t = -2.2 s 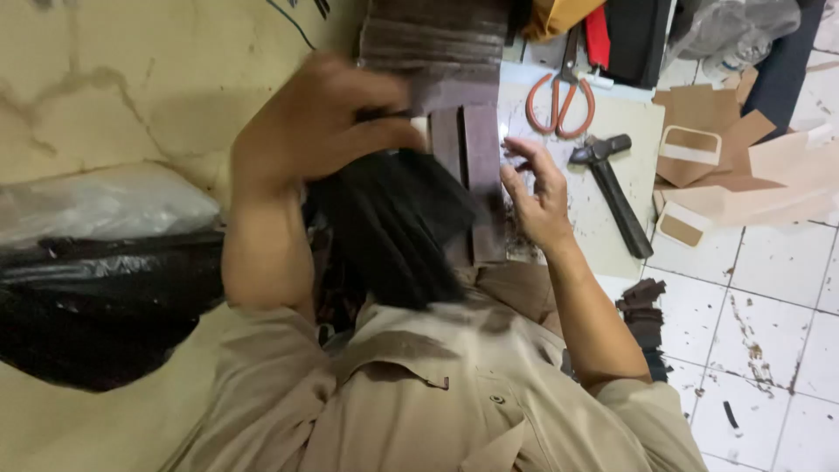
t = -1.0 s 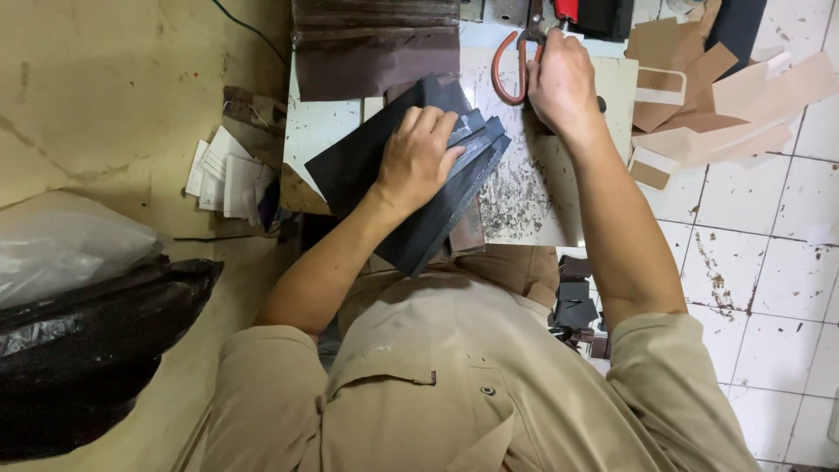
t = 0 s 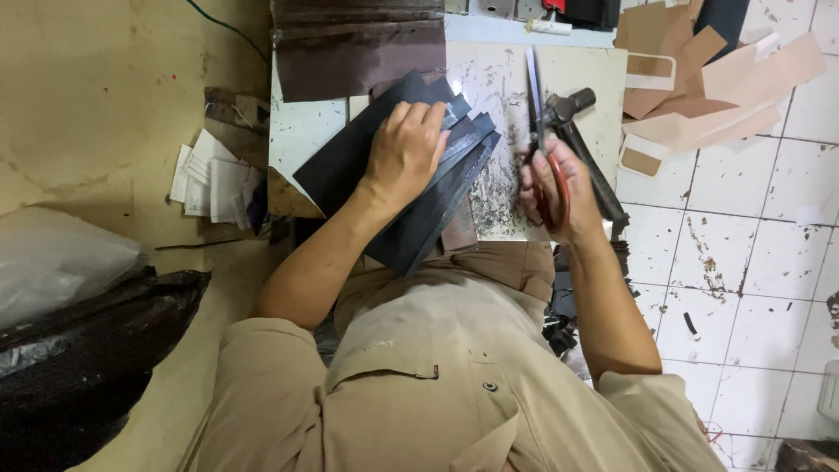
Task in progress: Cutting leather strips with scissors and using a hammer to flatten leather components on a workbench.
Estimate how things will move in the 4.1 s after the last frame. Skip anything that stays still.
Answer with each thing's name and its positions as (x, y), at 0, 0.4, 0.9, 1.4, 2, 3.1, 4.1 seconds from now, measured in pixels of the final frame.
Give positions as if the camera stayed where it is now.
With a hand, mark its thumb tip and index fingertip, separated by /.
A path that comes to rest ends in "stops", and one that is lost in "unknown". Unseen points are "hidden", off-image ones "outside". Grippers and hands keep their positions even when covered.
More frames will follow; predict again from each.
scissors with orange-red handles: (544, 144) (545, 123) (588, 190) (535, 220) stops
black leather panel: (354, 164) (409, 150) (447, 161) (439, 157) (446, 155) stops
left hand: (445, 137)/(442, 110) (497, 188)/(487, 175) (515, 146)/(518, 155) (518, 147)/(509, 140) (524, 144)/(512, 134) (529, 145)/(518, 136) (530, 147)/(517, 139)
right hand: (540, 151)/(530, 152) (506, 145)/(525, 126) (588, 199)/(567, 185) (527, 235)/(512, 226) stops

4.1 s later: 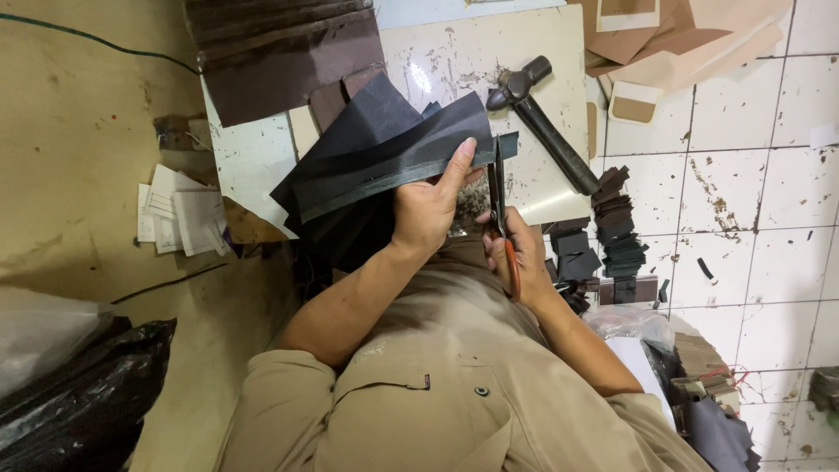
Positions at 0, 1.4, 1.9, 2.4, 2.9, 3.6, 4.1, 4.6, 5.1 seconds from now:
scissors with orange-red handles: (503, 218) (503, 221) (501, 219) (501, 217) (503, 217) (481, 100) (517, 160) (537, 174) (519, 116)
black leather panel: (396, 161) (395, 162) (394, 161) (394, 163) (394, 165) (317, 150) (262, 108) stops
black leather panel: hidden hidden hidden hidden hidden hidden (360, 154) (340, 178) (365, 175)
left hand: (477, 145)/(467, 135) (476, 146)/(464, 135) (475, 146)/(466, 135) (475, 150)/(463, 139) (472, 152)/(462, 140) (281, 177)/(291, 179) (309, 172)/(311, 156) (422, 159)/(412, 120) (446, 183)/(451, 175)
right hand: (496, 234)/(479, 224) (498, 237)/(478, 224) (495, 234)/(478, 227) (496, 239)/(479, 231) (496, 234)/(481, 230) (434, 137)/(451, 108) (476, 189)/(491, 169) (498, 196)/(510, 176) (479, 142)/(496, 122)

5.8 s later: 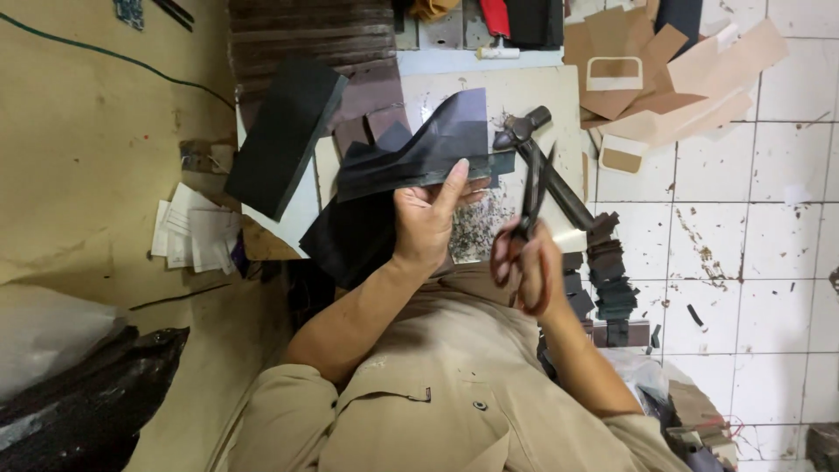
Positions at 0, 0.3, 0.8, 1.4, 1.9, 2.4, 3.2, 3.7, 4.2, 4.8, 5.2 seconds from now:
scissors with orange-red handles: (528, 226) (505, 236) (504, 228) (502, 227) (502, 228) (556, 173) (523, 180) (524, 195) (526, 192) (548, 165) (538, 208)
black leather panel: (417, 157) (423, 159) (425, 158) (425, 158) (426, 156) (439, 168) (277, 133) (285, 135) stops
black leather panel: hidden hidden hidden hidden hidden hidden (381, 190) (381, 190) (349, 207) (421, 184) (403, 169)
left hand: (467, 165)/(464, 161) (477, 170)/(478, 175) (483, 164)/(483, 175) (486, 161)/(485, 172) (485, 165)/(485, 174) (502, 191)/(502, 207) (281, 166)/(292, 161) (310, 173)/(331, 166) (423, 189)/(416, 170) (491, 220)/(503, 209) (475, 162)/(474, 159)
right hand: (534, 240)/(502, 228) (496, 245)/(481, 237) (494, 237)/(483, 233) (493, 236)/(483, 234) (493, 239)/(482, 236) (513, 192)/(524, 180) (490, 193)/(499, 179) (484, 209)/(495, 196) (493, 208)/(504, 195) (502, 176)/(524, 158) (548, 221)/(513, 208)

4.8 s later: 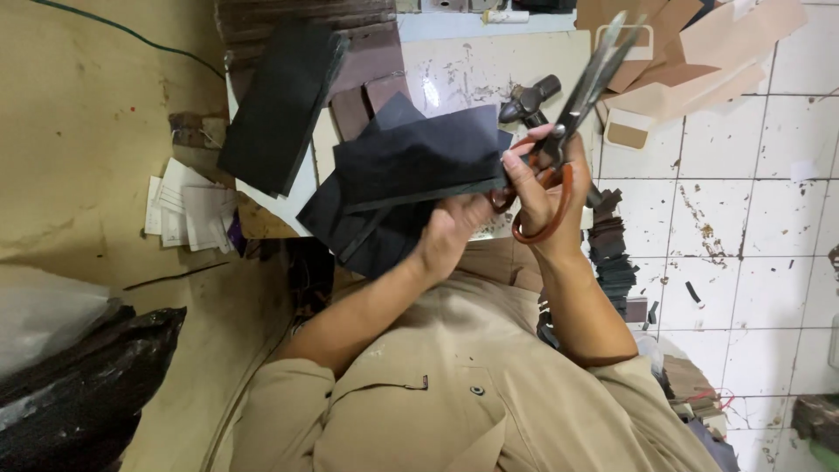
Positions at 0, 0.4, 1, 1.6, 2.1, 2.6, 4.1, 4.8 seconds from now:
scissors with orange-red handles: (557, 138) (545, 184) (511, 208) (510, 210) (512, 210) (521, 208) (539, 166) (602, 137)
black leather panel: (422, 157) (403, 142) (405, 147) (405, 147) (406, 148) (407, 149) (276, 104) (276, 104)
black leather panel: hidden hidden hidden hidden hidden hidden (347, 179) (431, 144)
left hand: (494, 196)/(508, 185) (480, 134)/(479, 131) (484, 142)/(479, 133) (484, 143)/(479, 130) (486, 143)/(478, 128) (486, 147)/(479, 132) (422, 161)/(428, 147) (477, 184)/(504, 172)
right hand: (509, 150)/(532, 130) (555, 198)/(519, 184) (501, 222)/(490, 213) (501, 223)/(491, 215) (502, 224)/(492, 220) (508, 217)/(495, 216) (498, 180)/(508, 165) (545, 147)/(569, 131)

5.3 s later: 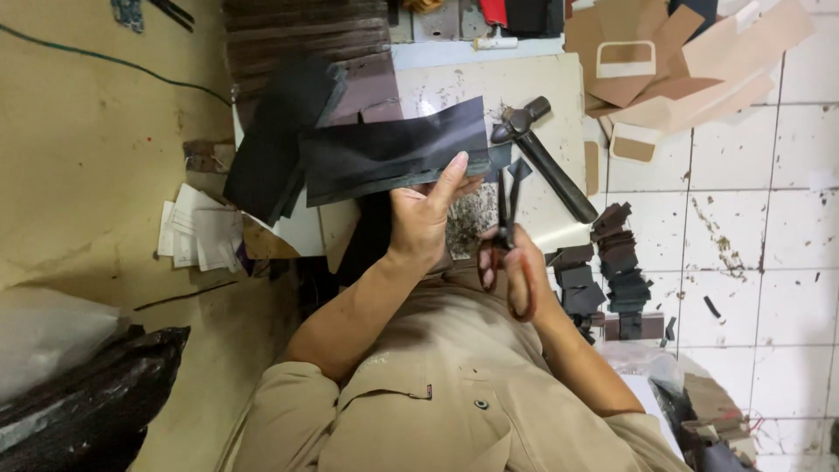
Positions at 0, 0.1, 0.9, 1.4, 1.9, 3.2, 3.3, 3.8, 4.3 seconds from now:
scissors with orange-red handles: (506, 236) (504, 238) (504, 228) (504, 229) (504, 229) (524, 173) (525, 180) (537, 168) (567, 182)
black leather panel: (396, 155) (403, 158) (409, 161) (411, 163) (412, 162) (277, 139) stops
black leather panel: (366, 239) (366, 239) (366, 239) (366, 239) (366, 239) (403, 204) (384, 218) (390, 208) (417, 186)
left hand: (466, 160)/(456, 149) (470, 163)/(458, 149) (477, 163)/(468, 155) (480, 165)/(470, 157) (478, 167)/(469, 159) (415, 186)/(391, 160) (448, 205)/(424, 165) (464, 211)/(465, 193) (479, 186)/(484, 165)
right hand: (518, 250)/(482, 236) (503, 251)/(479, 239) (493, 241)/(483, 236) (497, 242)/(485, 240) (494, 242)/(483, 240) (487, 187)/(500, 173) (488, 191)/(504, 178) (499, 182)/(515, 166) (518, 194)/(540, 177)

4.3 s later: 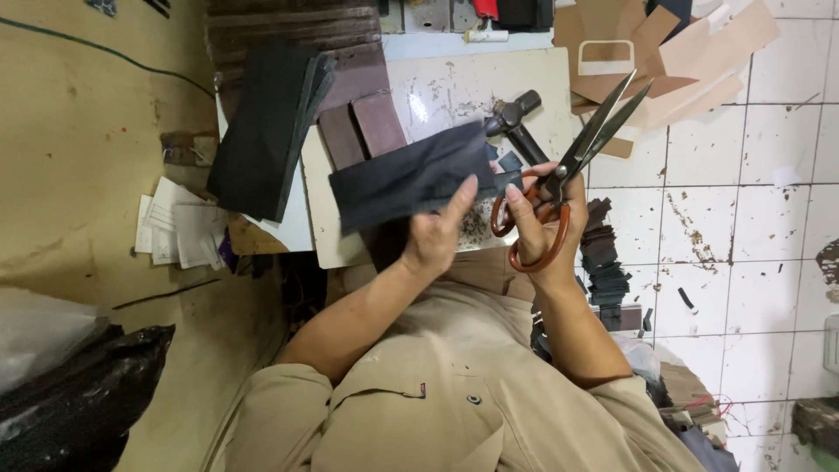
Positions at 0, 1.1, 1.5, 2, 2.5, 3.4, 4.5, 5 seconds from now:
scissors with orange-red handles: (561, 173) (482, 224) (481, 225) (482, 222) (499, 202) (447, 26) hidden hidden
black leather panel: (413, 177) (401, 153) (402, 154) (401, 156) (396, 157) (326, 176) (340, 197) (337, 261)
small dark leather offcuts: (506, 160) (506, 160) (506, 160) (506, 160) (506, 160) (506, 160) (482, 179) hidden
left hand: (474, 178)/(479, 157) (464, 149)/(444, 133) (463, 150)/(446, 134) (464, 151)/(450, 139) (452, 151)/(447, 147) (378, 176)/(381, 173) (388, 198)/(389, 190) (382, 249)/(379, 231)
right hand: (513, 185)/(534, 169) (472, 240)/(464, 233) (471, 241)/(462, 235) (472, 242)/(463, 237) (476, 218)/(477, 210) (447, 35)/(462, 16) (495, 200)/(481, 186) (464, 250)/(468, 252)

